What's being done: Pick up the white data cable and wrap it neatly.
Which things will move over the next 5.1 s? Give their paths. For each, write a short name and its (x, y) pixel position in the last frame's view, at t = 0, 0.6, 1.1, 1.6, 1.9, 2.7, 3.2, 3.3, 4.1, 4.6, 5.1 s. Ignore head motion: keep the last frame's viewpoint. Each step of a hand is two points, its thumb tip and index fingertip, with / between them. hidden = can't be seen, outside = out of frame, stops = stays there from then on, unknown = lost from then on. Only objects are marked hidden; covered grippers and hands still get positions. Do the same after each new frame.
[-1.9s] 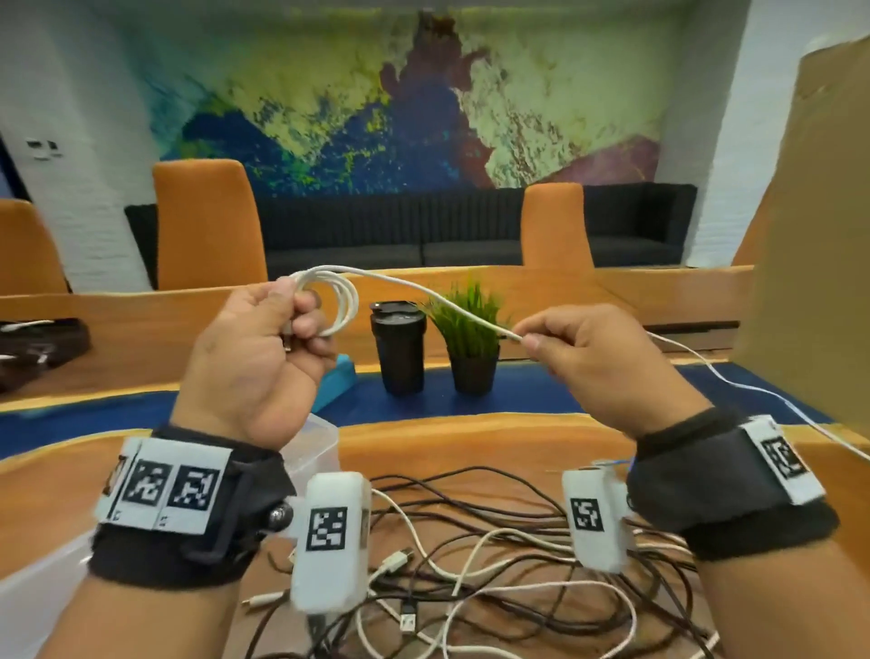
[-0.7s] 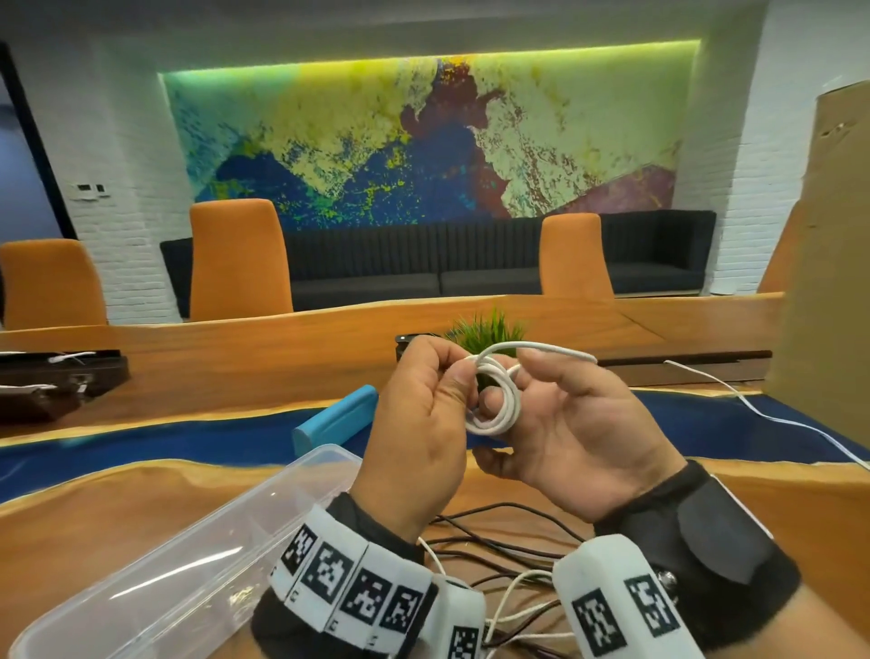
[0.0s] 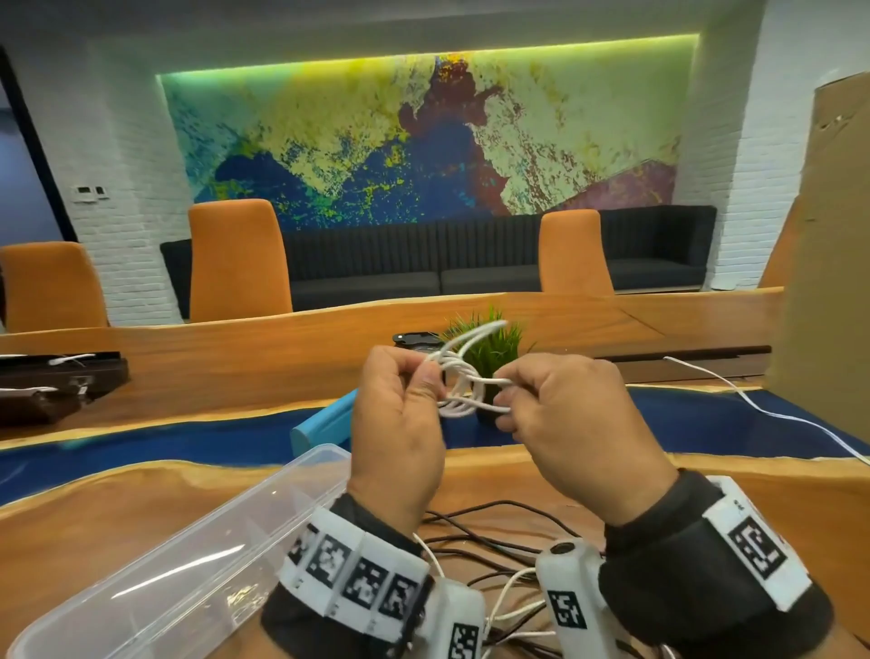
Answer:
white data cable: (459, 380) (413, 362) (439, 405) (461, 395) (463, 379) (472, 375) (378, 320) (397, 332) (447, 379) (478, 389) (480, 411)
left hand: (429, 360)/(438, 367) (374, 342)/(397, 342) (423, 377)/(438, 397) (445, 389)/(464, 389) (445, 372)/(467, 373) (453, 361)/(474, 352) (361, 314)/(386, 306) (376, 317)/(404, 314) (433, 358)/(453, 356) (476, 373)/(509, 386) (485, 417)/(490, 405)
right hand: (504, 381)/(485, 385) (593, 357)/(581, 352) (627, 323)/(624, 319) (602, 336)/(594, 327) (574, 332)/(564, 323) (500, 386)/(471, 372) (492, 427)/(479, 432) (498, 419)/(487, 430) (512, 370)/(498, 358) (497, 408)/(492, 406) (568, 320)/(546, 344)

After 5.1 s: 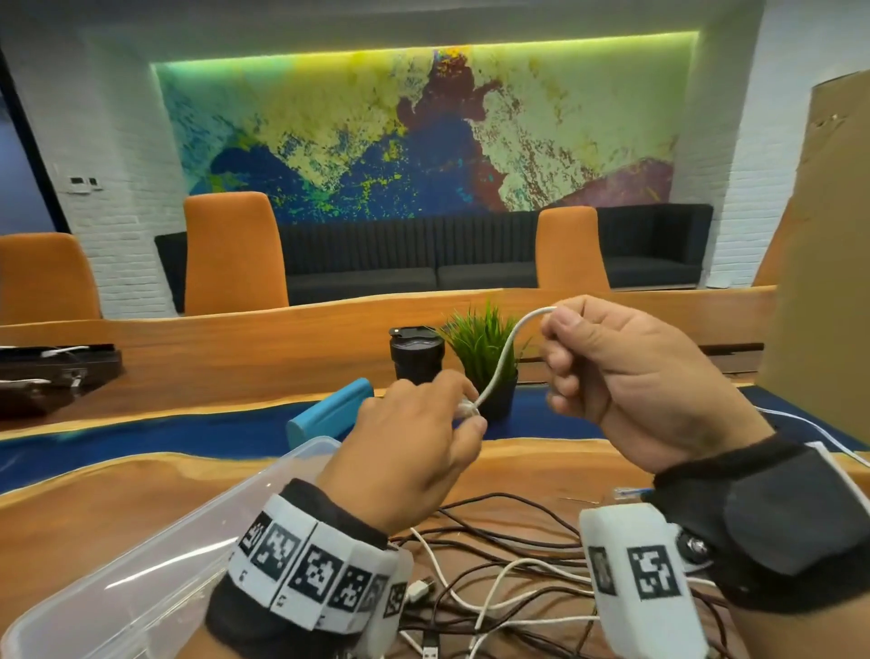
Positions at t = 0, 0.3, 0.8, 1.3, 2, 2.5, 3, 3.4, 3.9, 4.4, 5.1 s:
white data cable: (476, 402) (448, 391) (490, 386) (493, 389) (447, 359) (506, 422) (505, 396) (485, 378) (480, 395) (470, 410) (459, 372)
left hand: (480, 409)/(486, 397) (434, 351)/(468, 366) (464, 354)/(482, 357) (461, 360)/(478, 353) (428, 344)/(424, 326) (500, 391)/(513, 384) (482, 364)/(494, 354) (460, 352)/(459, 349) (458, 383)/(483, 379) (455, 395)/(482, 379) (451, 364)/(470, 378)
right hand: (563, 312)/(541, 336) (540, 367)/(526, 381) (522, 359)/(516, 360) (498, 372)/(474, 369) (555, 332)/(532, 328) (549, 321)/(525, 314) (518, 356)/(510, 355) (518, 320)/(471, 386) (491, 405)/(485, 368) (517, 376)/(499, 385) (514, 375)/(490, 365)

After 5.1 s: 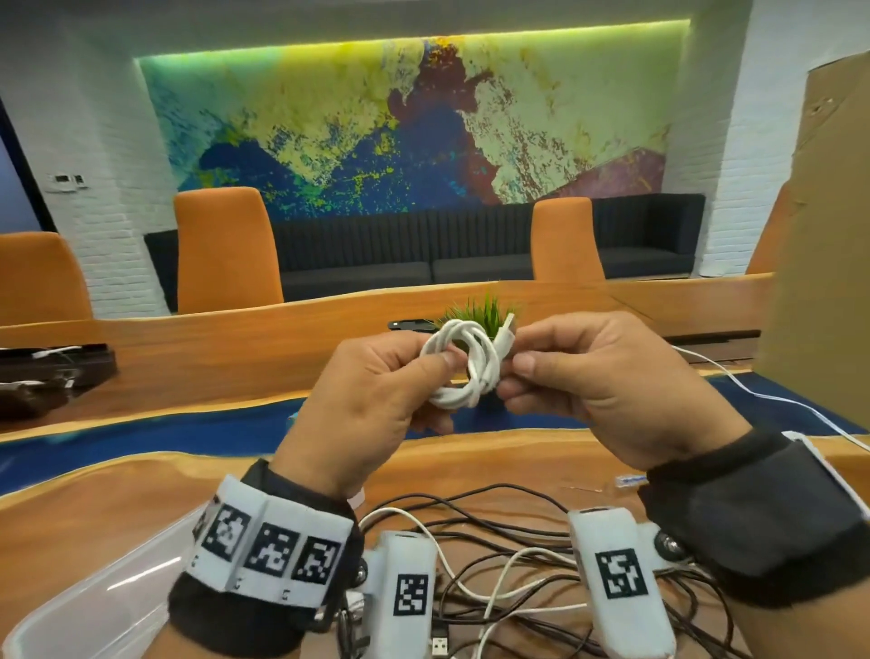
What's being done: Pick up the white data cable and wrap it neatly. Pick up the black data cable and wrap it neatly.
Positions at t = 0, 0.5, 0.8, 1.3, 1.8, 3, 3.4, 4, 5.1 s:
white data cable: (464, 363) (504, 378) (511, 376) (510, 371) (531, 382) (492, 378) (516, 408) (632, 446) (621, 476)
left hand: (456, 355)/(475, 368) (485, 363)/(505, 358) (486, 366)/(513, 344) (491, 362)/(494, 361) (501, 395)/(529, 337) (468, 349)/(495, 371) (510, 392)/(504, 420) (477, 369)/(479, 355) (463, 403)/(464, 401)
right hand: (519, 364)/(494, 355) (504, 360)/(492, 347) (515, 359)/(487, 346) (491, 398)/(502, 337) (502, 406)/(478, 317) (501, 373)/(492, 349) (517, 370)/(517, 388) (628, 427)/(646, 437) (510, 458)/(499, 459)

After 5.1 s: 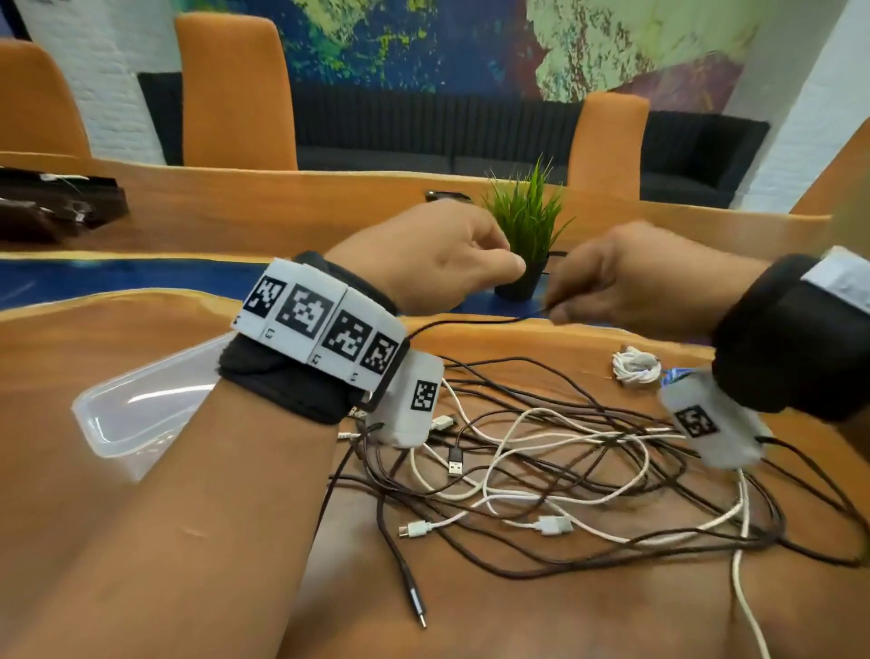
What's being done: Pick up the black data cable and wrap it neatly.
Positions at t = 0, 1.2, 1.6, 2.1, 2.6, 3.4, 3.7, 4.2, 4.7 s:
black data cable: (503, 321) (514, 164) (593, 212) (563, 177) (570, 195) (519, 148) (548, 212) (577, 248) (592, 240)
left hand: (521, 252)/(516, 257) (490, 123)/(522, 123) (571, 225)/(598, 240) (571, 176)/(596, 198) (583, 152)/(619, 180) (502, 110)/(528, 123) (541, 210)/(544, 250) (576, 191)/(576, 216) (578, 235)/(568, 216)
right hand: (551, 319)/(539, 318) (578, 224)/(552, 219) (624, 200)/(616, 206) (556, 229)/(535, 241) (646, 143)/(614, 165) (560, 227)/(529, 220) (611, 191)/(575, 217) (593, 192)/(562, 189) (611, 171)/(576, 196)

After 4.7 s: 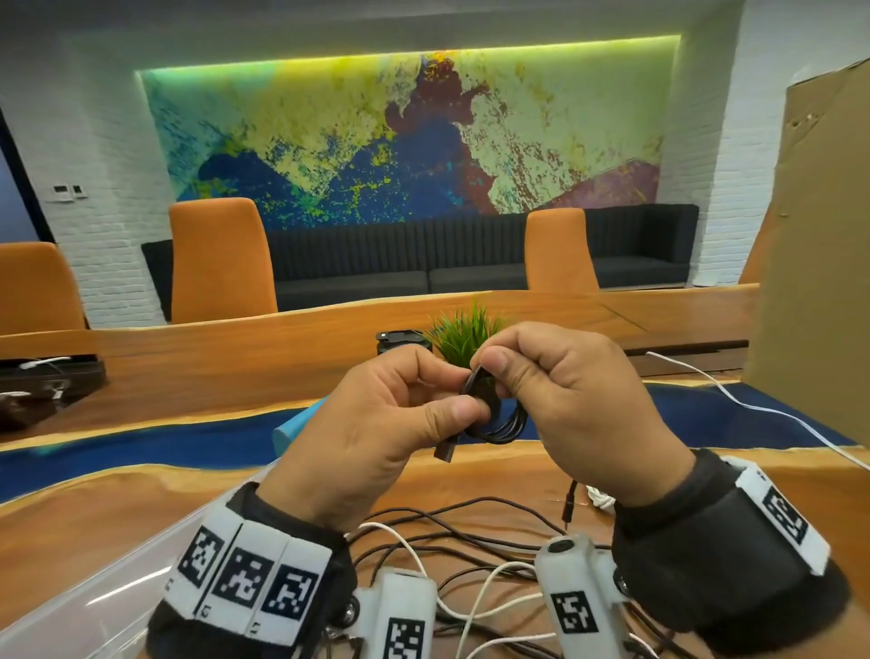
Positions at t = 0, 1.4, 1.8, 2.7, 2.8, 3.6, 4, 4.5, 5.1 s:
black data cable: (492, 409) (468, 368) (405, 354) (456, 363) (464, 367) (402, 355) (474, 395) (449, 382) (462, 385)
left hand: (473, 411)/(469, 385) (441, 377)/(447, 361) (388, 356)/(392, 344) (421, 368)/(438, 354) (429, 370)/(445, 355) (383, 343)/(404, 334) (458, 366)/(477, 370) (434, 361)/(439, 349) (440, 373)/(450, 350)
right hand: (492, 348)/(472, 366) (492, 359)/(462, 366) (493, 384)/(468, 367) (526, 340)/(512, 337) (524, 340)/(505, 337) (436, 465)/(433, 458) (477, 382)/(475, 393) (466, 384)/(465, 336) (469, 390)/(457, 359)

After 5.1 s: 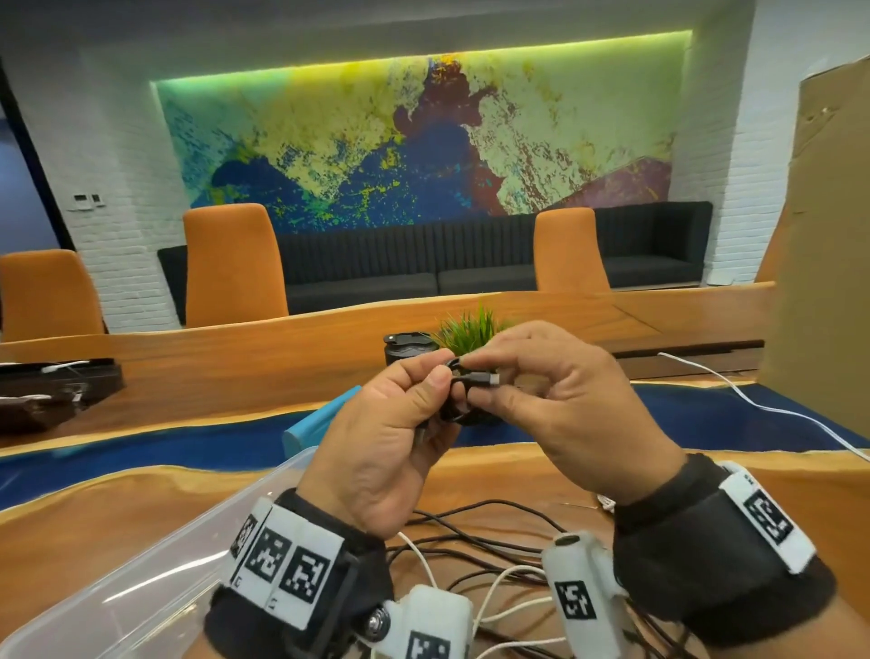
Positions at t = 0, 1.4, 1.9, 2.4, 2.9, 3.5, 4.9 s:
black data cable: (465, 387) (477, 398) (466, 392) (460, 389) (470, 387) (467, 384) (494, 389)
left hand: (444, 375)/(454, 353) (469, 400)/(468, 410) (446, 385)/(463, 374) (432, 378)/(453, 364) (449, 380)/(467, 373) (448, 364)/(463, 337) (478, 393)/(484, 357)
right hand: (472, 392)/(460, 362) (467, 404)/(449, 379) (484, 386)/(479, 360) (485, 384)/(476, 365) (488, 374)/(484, 356) (490, 382)/(485, 370) (499, 365)/(509, 366)

